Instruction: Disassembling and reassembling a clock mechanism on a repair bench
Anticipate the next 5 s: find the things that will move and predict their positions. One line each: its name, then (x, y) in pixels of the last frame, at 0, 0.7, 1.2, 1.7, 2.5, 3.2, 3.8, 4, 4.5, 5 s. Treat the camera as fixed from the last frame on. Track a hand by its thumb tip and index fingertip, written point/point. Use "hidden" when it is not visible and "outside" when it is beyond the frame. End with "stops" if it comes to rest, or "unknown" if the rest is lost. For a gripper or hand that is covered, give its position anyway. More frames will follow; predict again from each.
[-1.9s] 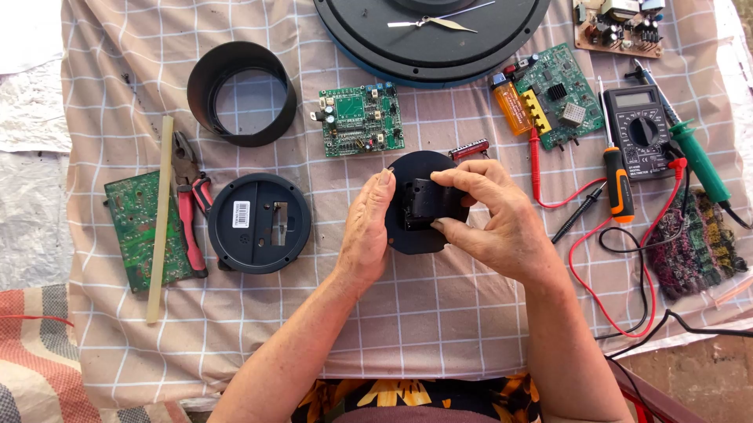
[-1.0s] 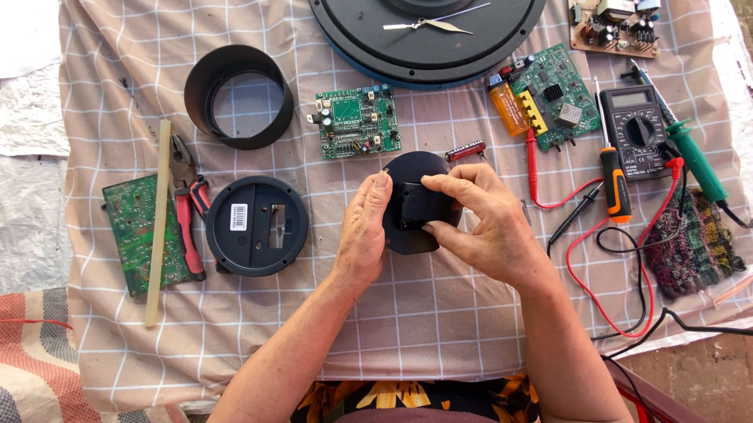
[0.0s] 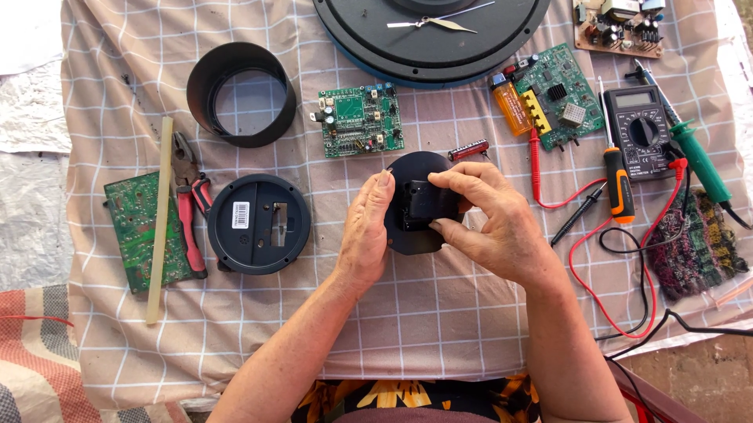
left hand: (392, 174)/(405, 180) (387, 178)/(402, 181) (390, 180)/(404, 183) (423, 197)/(406, 177) (406, 185)/(399, 173) (390, 174)/(403, 175) stops
right hand: (435, 224)/(432, 179) (433, 228)/(430, 182) (438, 227)/(434, 182) (440, 222)/(443, 166) (440, 212)/(449, 164) (442, 215)/(448, 164) (440, 217)/(447, 167) (440, 216)/(447, 166) (436, 219)/(444, 169) (436, 217)/(441, 167)

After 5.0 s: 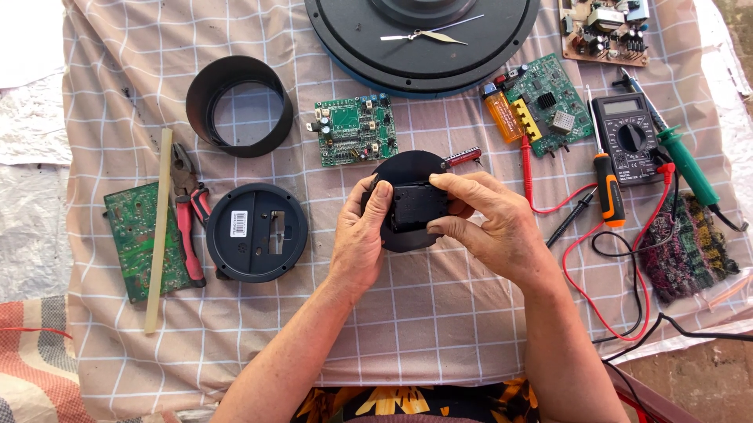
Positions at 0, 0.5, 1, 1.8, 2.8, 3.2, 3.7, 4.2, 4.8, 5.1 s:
round black clock plate with movement: (413, 201) (413, 202) (413, 203) (390, 190) (390, 190) (403, 197) (417, 212) stops
black square clock movement cover: (420, 206) (420, 206) (421, 205) (452, 190) (470, 172) (465, 178) (432, 195) (423, 209) stops
left hand: (385, 181)/(389, 182) (385, 181)/(390, 182) (384, 183)/(389, 186) (351, 171)/(364, 177) (352, 166)/(365, 178) (364, 173)/(376, 183) (385, 181)/(398, 193) (391, 187)/(398, 191) stops
right hand: (428, 224)/(432, 175) (426, 223)/(431, 177) (427, 225)/(432, 175) (469, 192)/(450, 159) (454, 196)/(463, 173) (458, 202)/(465, 181) (440, 219)/(440, 192) (434, 226)/(432, 203) (432, 227)/(431, 208) (432, 228)/(431, 209)

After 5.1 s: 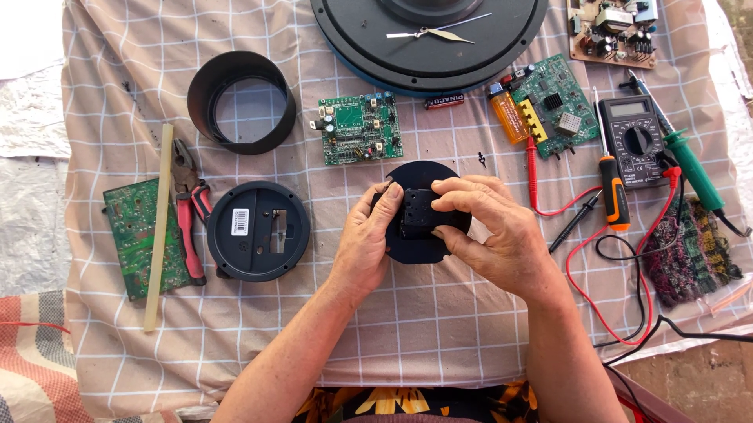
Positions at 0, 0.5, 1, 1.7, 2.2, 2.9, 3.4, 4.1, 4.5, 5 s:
black square clock movement cover: (428, 210) (428, 210) (429, 212) (430, 209) (422, 214) (432, 232) (429, 227) (419, 218) (422, 212) (421, 209)
left hand: (398, 187)/(403, 190) (399, 187)/(404, 189) (423, 207)/(407, 186) (428, 220)/(405, 185) (405, 206)/(392, 185) (418, 234)/(405, 201) (411, 220)/(399, 200) (405, 202)/(393, 194) (410, 198)/(402, 190) (415, 204)/(398, 182)
right hand: (437, 227)/(438, 208) (439, 228)/(437, 209) (438, 228)/(436, 210) (447, 217)/(460, 190) (445, 215)/(482, 162) (444, 255)/(462, 176) (437, 249)/(454, 182) (429, 220)/(441, 181) (429, 206)/(443, 176) (429, 202)/(442, 167)

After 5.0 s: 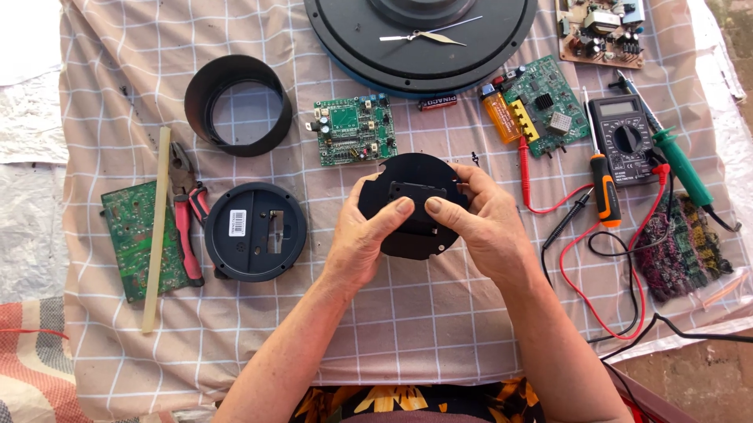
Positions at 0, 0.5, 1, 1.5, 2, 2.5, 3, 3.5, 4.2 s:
left hand: (412, 200)/(395, 179) (413, 201)/(397, 187) (416, 208)/(401, 188) (411, 206)/(393, 190) (408, 208)/(390, 192) (391, 184)/(397, 191) (384, 186)/(394, 186) (382, 187)/(394, 186) (389, 187)/(399, 189)
right hand: (425, 198)/(437, 165) (424, 203)/(439, 171) (428, 216)/(448, 170) (424, 212)/(444, 173) (424, 210)/(443, 177) (429, 194)/(440, 179) (418, 206)/(440, 153) (415, 211)/(422, 176) (432, 216)/(435, 172)

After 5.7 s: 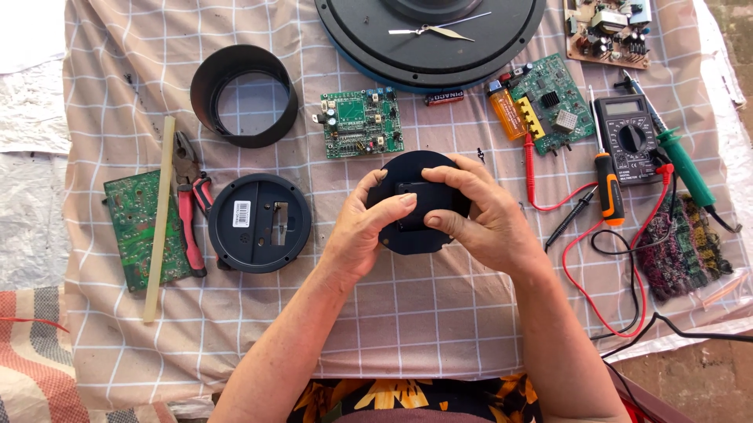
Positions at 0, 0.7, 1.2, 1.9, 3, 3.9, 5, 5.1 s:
round black clock plate with movement: (419, 202) (413, 203) (419, 211) (427, 219) (417, 226) (414, 218) (427, 217) (429, 218)
black square clock movement cover: (424, 203) (417, 204) (424, 215) (425, 225) (417, 232) (419, 222) (426, 222) (429, 223)
left hand: (413, 196)/(398, 180) (409, 196)/(393, 176) (398, 191)/(399, 183) (394, 177)/(405, 194) (391, 186)/(406, 197) (388, 184)/(403, 196) (391, 187)/(400, 195) (396, 188)/(406, 198)
right hand: (426, 220)/(430, 174) (419, 219)/(425, 177) (421, 228)/(430, 183) (442, 191)/(443, 188) (441, 195)/(441, 200) (444, 180)/(442, 186) (450, 178)/(448, 180) (451, 177)/(447, 181)

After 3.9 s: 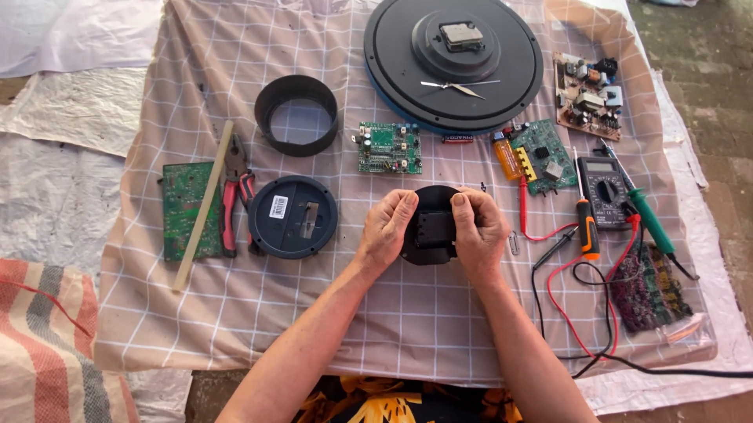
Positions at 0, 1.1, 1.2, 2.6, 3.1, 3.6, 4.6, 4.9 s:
round black clock plate with movement: (432, 224) (441, 227) (443, 227) (448, 191) stops
black square clock movement cover: (435, 228) (439, 230) (443, 231) (452, 194) stops
left hand: (415, 193)/(424, 206) (415, 198)/(420, 207) (420, 197)/(426, 208) (436, 169)/(444, 165) (438, 196)/(438, 170) (441, 197)/(442, 173) (448, 181)/(441, 174) (449, 174)/(442, 172)
right hand: (460, 195)/(457, 201) (464, 196)/(461, 198) (465, 195)/(461, 198) (438, 211)/(456, 162) (452, 206)/(461, 168) (453, 207)/(462, 171) (455, 189)/(460, 160) (455, 187)/(458, 162)

